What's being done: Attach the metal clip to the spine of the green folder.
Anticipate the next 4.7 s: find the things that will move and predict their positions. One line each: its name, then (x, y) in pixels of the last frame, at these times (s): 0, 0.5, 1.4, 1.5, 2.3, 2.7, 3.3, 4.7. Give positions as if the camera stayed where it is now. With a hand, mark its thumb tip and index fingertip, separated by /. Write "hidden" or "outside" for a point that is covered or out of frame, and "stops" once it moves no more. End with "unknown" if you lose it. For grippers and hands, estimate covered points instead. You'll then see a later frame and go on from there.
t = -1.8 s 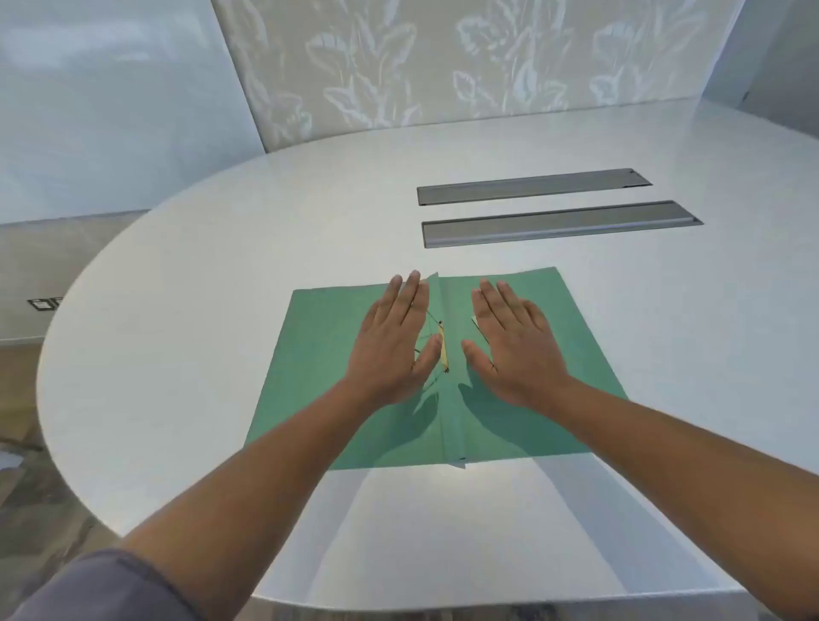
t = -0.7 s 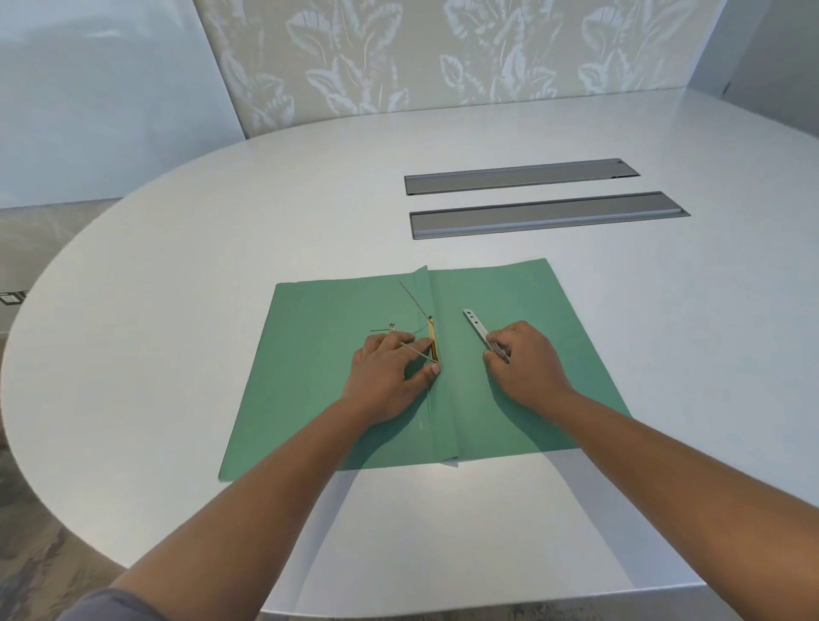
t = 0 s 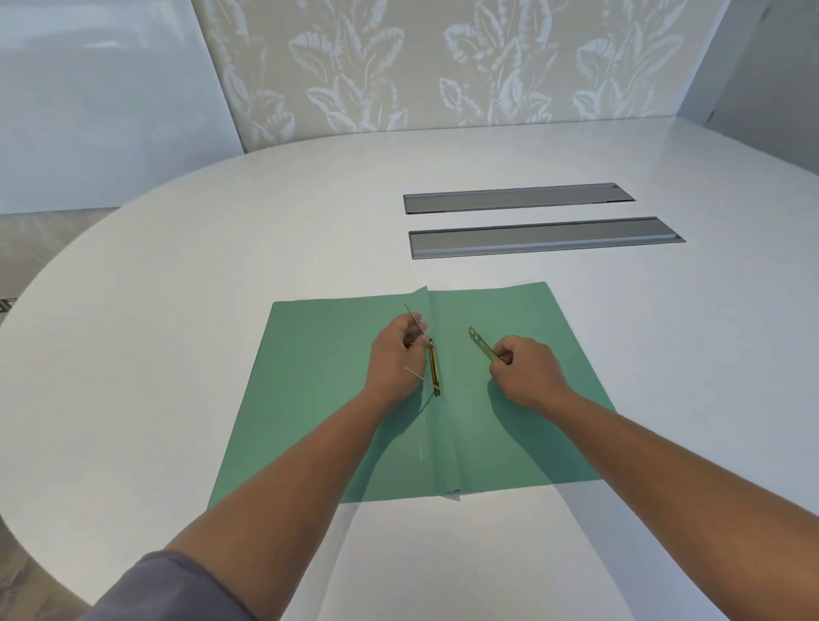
gold metal clip bar: (488, 350) (463, 356) (445, 324) (445, 327) (440, 357) (445, 362) (438, 366) (439, 341)
left hand: (421, 338)/(421, 320) (429, 334)/(439, 333) (428, 334)/(438, 332) (428, 334)/(438, 337) (402, 342)/(407, 318) (423, 394)/(428, 380) (426, 370)/(439, 369) (424, 362)/(438, 351)
right hand: (500, 366)/(491, 361) (480, 353)/(468, 354) (467, 329)/(448, 321) (468, 332)/(449, 325) (456, 357)/(451, 356) (462, 365)/(452, 360) (447, 393)/(456, 376) (451, 348)/(449, 345)

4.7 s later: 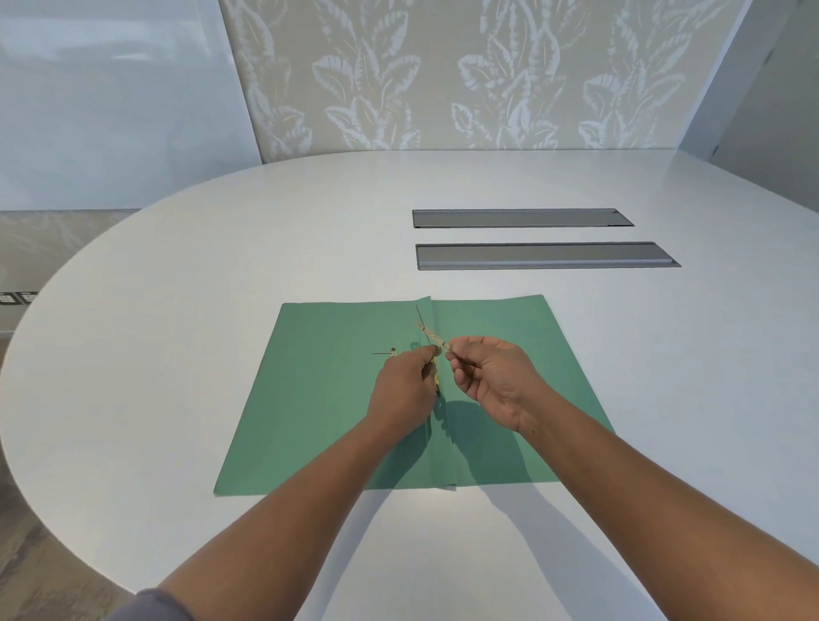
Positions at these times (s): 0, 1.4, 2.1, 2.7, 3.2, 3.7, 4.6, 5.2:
gold metal clip bar: (440, 344) (435, 373) stops
left hand: (425, 364)/(438, 354) (430, 379)/(436, 364) (436, 379)/(437, 369) stops
right hand: (451, 350)/(449, 347) (447, 390)/(445, 376) (426, 379)/(442, 395) (454, 410)/(448, 423) (443, 413)/(445, 428) (451, 418)/(442, 407) (448, 431)/(431, 397) (440, 401)/(439, 398)

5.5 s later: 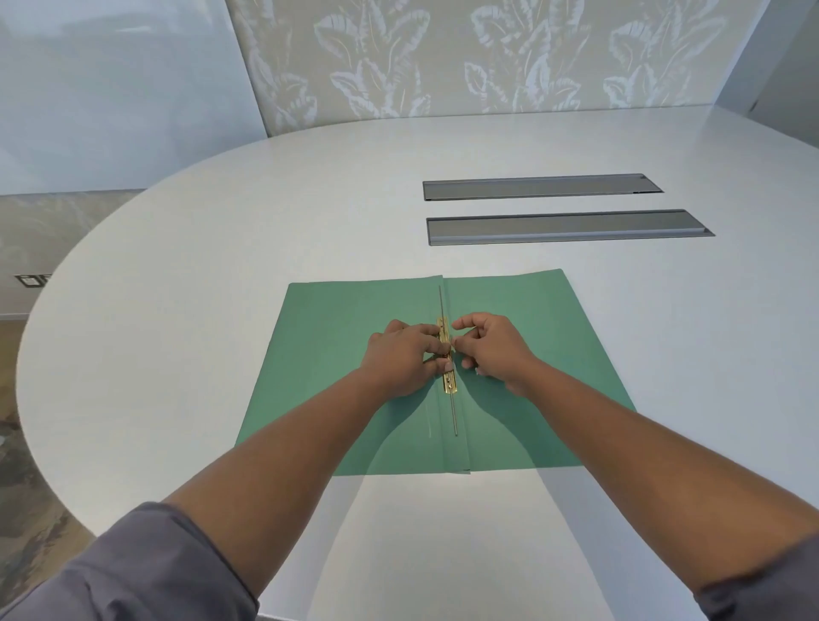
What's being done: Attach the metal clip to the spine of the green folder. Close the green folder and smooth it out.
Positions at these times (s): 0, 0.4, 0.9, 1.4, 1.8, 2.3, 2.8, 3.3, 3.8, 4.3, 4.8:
left hand: (452, 363)/(449, 351) (451, 362)/(449, 350) (450, 361)/(449, 348) (451, 360)/(449, 347) (451, 361)/(448, 347) (451, 362)/(450, 348) (449, 361)/(444, 349) (439, 363)/(440, 339) (395, 351)/(368, 336) (340, 338)/(286, 330) (273, 309)/(259, 305)
right hand: (454, 341)/(454, 331) (442, 318)/(443, 318) (438, 319)/(437, 319) (444, 315)/(446, 310) (442, 315)/(449, 299) (446, 318)/(443, 310) (455, 350)/(446, 353) (452, 373)/(451, 346) stops

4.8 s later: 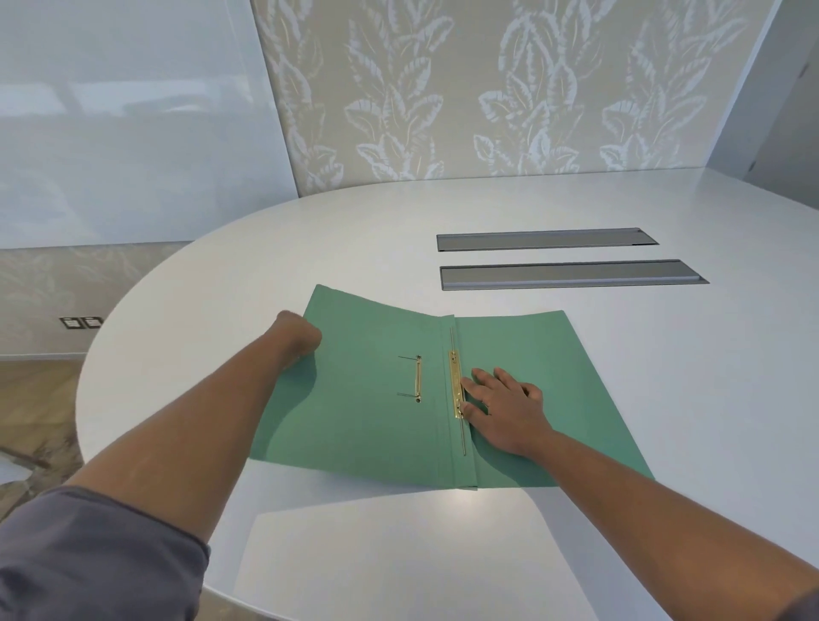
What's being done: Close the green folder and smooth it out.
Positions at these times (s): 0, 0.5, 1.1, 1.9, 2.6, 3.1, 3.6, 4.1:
green folder: (448, 394) (463, 385) (527, 375) (515, 396) (500, 363) (456, 315) (418, 286) (394, 277)
left hand: (305, 342)/(292, 339) (388, 254)/(401, 255) (503, 303)/(487, 315) (475, 401)/(463, 367) (429, 345)/(435, 334) (392, 313)/(402, 310) (370, 316)/(364, 304) (348, 299)/(347, 289)
right hand: (465, 401)/(463, 376) (457, 397)/(457, 373) (587, 305)/(531, 323) (538, 399)/(569, 384) (541, 362)/(555, 343) (522, 341)/(518, 328) (471, 319)/(476, 300) (448, 312)/(440, 302)

